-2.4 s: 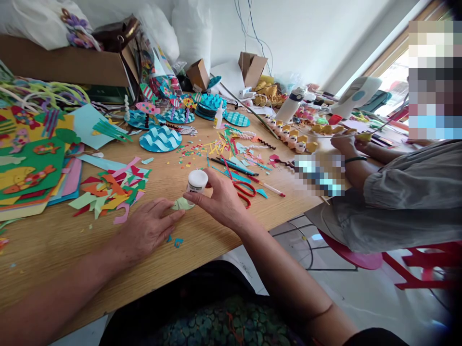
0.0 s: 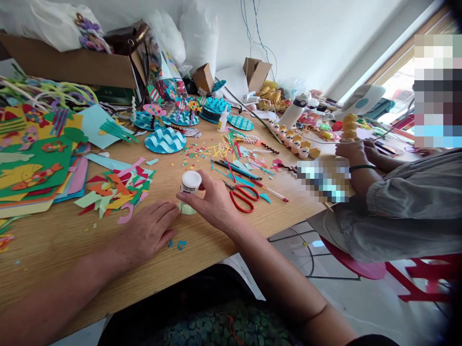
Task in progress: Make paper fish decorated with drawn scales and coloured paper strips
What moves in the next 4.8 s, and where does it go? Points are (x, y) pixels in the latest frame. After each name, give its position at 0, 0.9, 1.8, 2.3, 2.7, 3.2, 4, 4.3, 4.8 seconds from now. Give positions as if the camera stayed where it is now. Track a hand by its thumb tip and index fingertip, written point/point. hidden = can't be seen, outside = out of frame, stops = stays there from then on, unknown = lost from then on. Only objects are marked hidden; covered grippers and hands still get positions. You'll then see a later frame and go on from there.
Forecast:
white glue bottle: (189, 185) (202, 185) (213, 185) (224, 181) (198, 190) (200, 185) (210, 175) (182, 179) (201, 153)
left hand: (176, 227)/(180, 212) (175, 228)/(180, 214) (174, 228)/(181, 213) (174, 227)/(180, 214) (174, 227)/(181, 214) (174, 227)/(181, 214) (171, 219)/(179, 199) (180, 192)/(186, 172) (189, 166)/(192, 157)
right hand: (176, 194)/(188, 189) (190, 193)/(201, 190) (198, 195)/(210, 191) (208, 189)/(218, 185) (186, 199)/(196, 194) (186, 195)/(196, 189) (225, 175)/(227, 173) (200, 183)/(202, 183) (196, 170)/(198, 159)

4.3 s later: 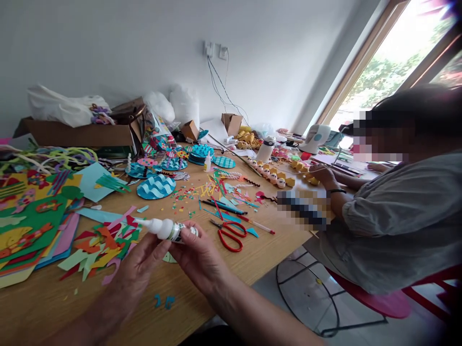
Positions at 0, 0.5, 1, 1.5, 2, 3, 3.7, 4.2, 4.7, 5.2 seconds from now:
white glue bottle: (167, 230) (186, 199) (197, 162) (196, 166) stops
light green paper fish: (170, 258) (170, 258) (170, 258) (170, 258) (170, 258) (180, 247) (179, 242) stops
yellow paper strip: hidden hidden hidden hidden hidden hidden hidden hidden (208, 188) (185, 220)
left hand: (167, 240)/(173, 218) (176, 213)/(179, 203) (141, 265)/(158, 261) (150, 256)/(159, 259) (157, 262)/(167, 256) (151, 276)/(168, 267) (163, 266)/(177, 263) (161, 261)/(174, 258) (160, 254)/(168, 251) (189, 216)/(183, 223)
right hand: (183, 231)/(187, 229) (183, 215)/(185, 204) (195, 171)/(198, 168) (200, 176)/(200, 174) (198, 244)/(194, 248) (195, 231)/(189, 237) (210, 192)/(205, 191) (208, 190)/(205, 192) (210, 183)/(208, 183) (187, 227)/(190, 219)

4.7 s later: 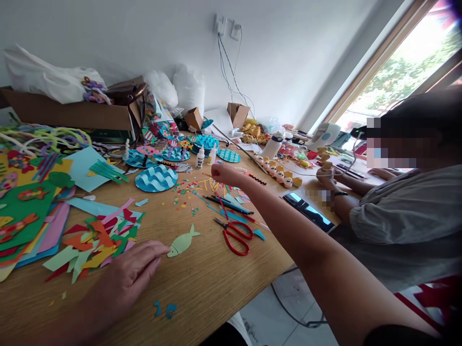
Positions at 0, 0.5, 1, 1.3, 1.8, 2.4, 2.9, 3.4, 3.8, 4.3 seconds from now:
yellow paper strip: (212, 183) (190, 221) (189, 239) (188, 238) (182, 243) (178, 247) stops
left hand: (161, 258)/(170, 253) (195, 217)/(187, 223) (191, 227)/(180, 234) (190, 231)/(181, 240) (180, 235)/(176, 240) (176, 239)/(172, 244) (174, 238)/(171, 243) stops
right hand: (215, 178)/(213, 178) (192, 229)/(196, 220) (196, 246)/(189, 240) (194, 246)/(192, 249) (191, 251)/(189, 256) (189, 256)/(187, 261) stops

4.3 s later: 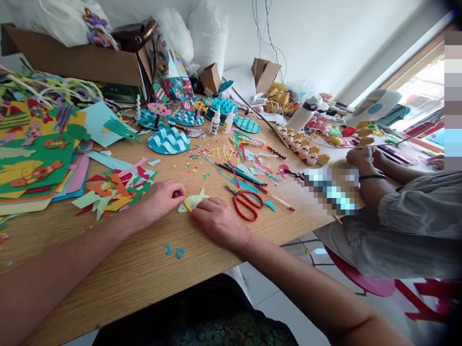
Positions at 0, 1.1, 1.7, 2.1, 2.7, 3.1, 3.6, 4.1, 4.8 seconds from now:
light green paper fish: (192, 202) (192, 202) (192, 202) (190, 212) (188, 205) (187, 205) (184, 208) (177, 208) (187, 205)
yellow paper strip: (188, 206) (188, 206) (188, 207) (188, 220) (183, 213) stops
left hand: (183, 197)/(181, 201) (181, 197)/(181, 202) (181, 197)/(182, 202) (179, 203)/(182, 207) (178, 200)/(182, 204) (173, 196)/(179, 197) (165, 226)/(187, 222) (167, 227)/(185, 223) (164, 230)/(188, 223)
right hand: (196, 216)/(196, 218) (196, 217)/(197, 220) (189, 224)/(196, 224) (206, 202)/(198, 205) (208, 202)/(203, 205) (206, 202)/(203, 205) (195, 202)/(186, 206) (185, 205)/(180, 210) (208, 167)/(203, 169)

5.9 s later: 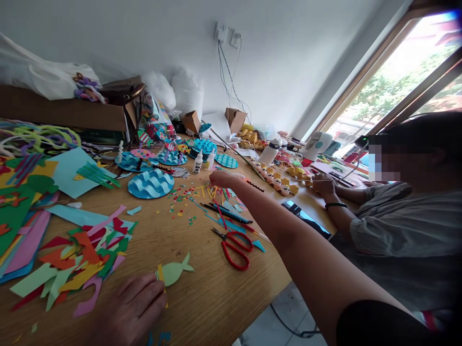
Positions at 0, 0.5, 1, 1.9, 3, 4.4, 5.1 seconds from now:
yellow paper strip: (162, 283) (157, 275) (161, 289) stops
pink paper strip: hidden hidden hidden hidden (179, 248) (164, 282) (164, 280)
left hand: (149, 303)/(172, 299) (151, 305)/(173, 302) (159, 258)/(166, 244) (177, 236)/(174, 233) (178, 243)/(171, 248) (161, 266)/(155, 271) (158, 266)/(153, 271)
right hand: (213, 185)/(212, 184) (221, 177)/(217, 177) (214, 186)/(212, 186) (213, 201)/(210, 203) (188, 253)/(182, 249) (169, 292)/(170, 293) (170, 294)/(173, 293)

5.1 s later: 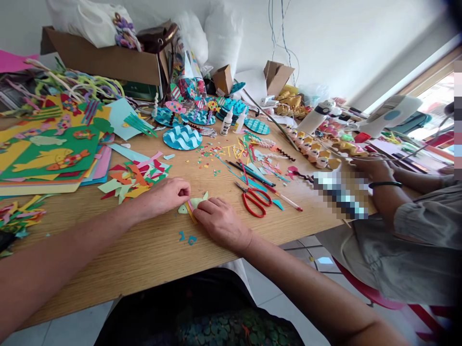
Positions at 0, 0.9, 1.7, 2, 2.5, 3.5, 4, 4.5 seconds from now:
light green paper fish: (193, 204) (193, 204) (196, 205) (187, 208) (184, 208) (195, 205) stops
left hand: (189, 197)/(185, 200) (186, 197)/(186, 199) (183, 214)/(195, 215) (183, 232)/(200, 225) (184, 232)/(199, 225) (178, 238)/(199, 229) (176, 236)/(200, 232) (168, 212)/(191, 210)
right hand: (197, 217)/(198, 218) (197, 218)/(199, 221) (205, 199)/(200, 205) (195, 204)/(191, 211) (193, 202)/(191, 210) (206, 161)/(202, 165) (269, 151)/(262, 152) (252, 153)/(248, 152)

